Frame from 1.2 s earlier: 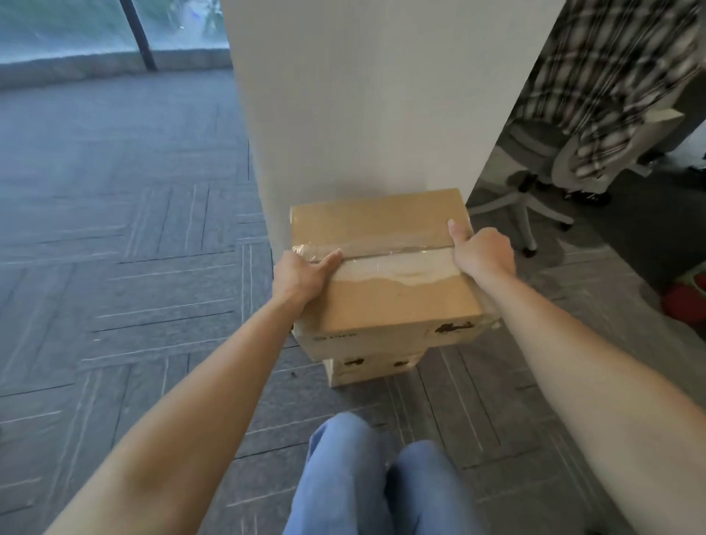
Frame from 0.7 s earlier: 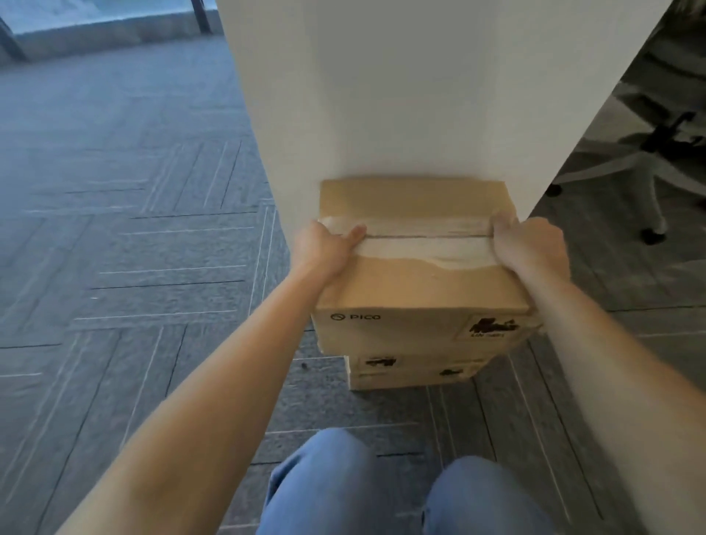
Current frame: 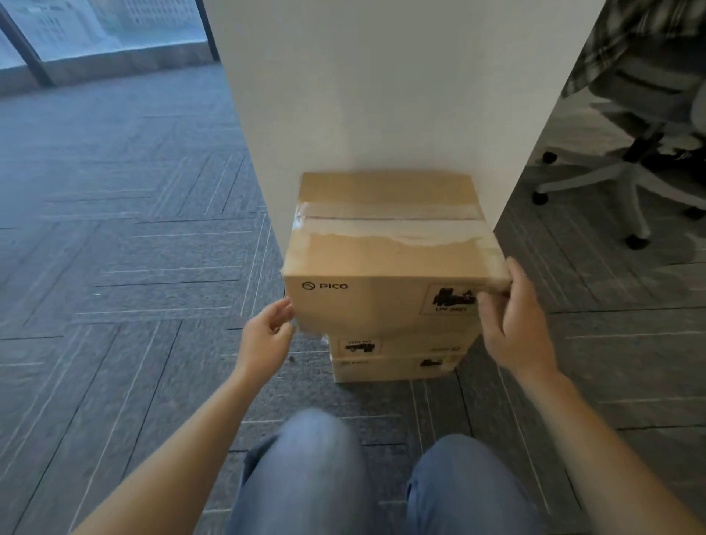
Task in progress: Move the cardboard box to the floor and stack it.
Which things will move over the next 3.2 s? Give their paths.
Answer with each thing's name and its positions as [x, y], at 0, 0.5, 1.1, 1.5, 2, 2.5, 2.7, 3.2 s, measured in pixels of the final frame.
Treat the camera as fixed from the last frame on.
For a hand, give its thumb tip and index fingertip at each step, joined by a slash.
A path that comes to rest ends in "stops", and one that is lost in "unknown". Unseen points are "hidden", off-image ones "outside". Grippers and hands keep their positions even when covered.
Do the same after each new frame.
taped PICO cardboard box: [394, 252] [409, 241] [412, 242] [411, 242] [414, 241] stops
left hand: [288, 326]/[294, 299] [329, 324]/[325, 304] [341, 322]/[331, 332] [344, 328]/[334, 330] [340, 325]/[330, 333] [346, 360]/[329, 344] [345, 362]/[341, 354] [346, 358]/[341, 357]
right hand: [477, 290]/[499, 261] [462, 317]/[478, 300] [467, 313]/[481, 310] [468, 320]/[480, 315] [471, 321]/[487, 330] [446, 342]/[467, 330] [440, 352]/[458, 338] [445, 355]/[459, 358]

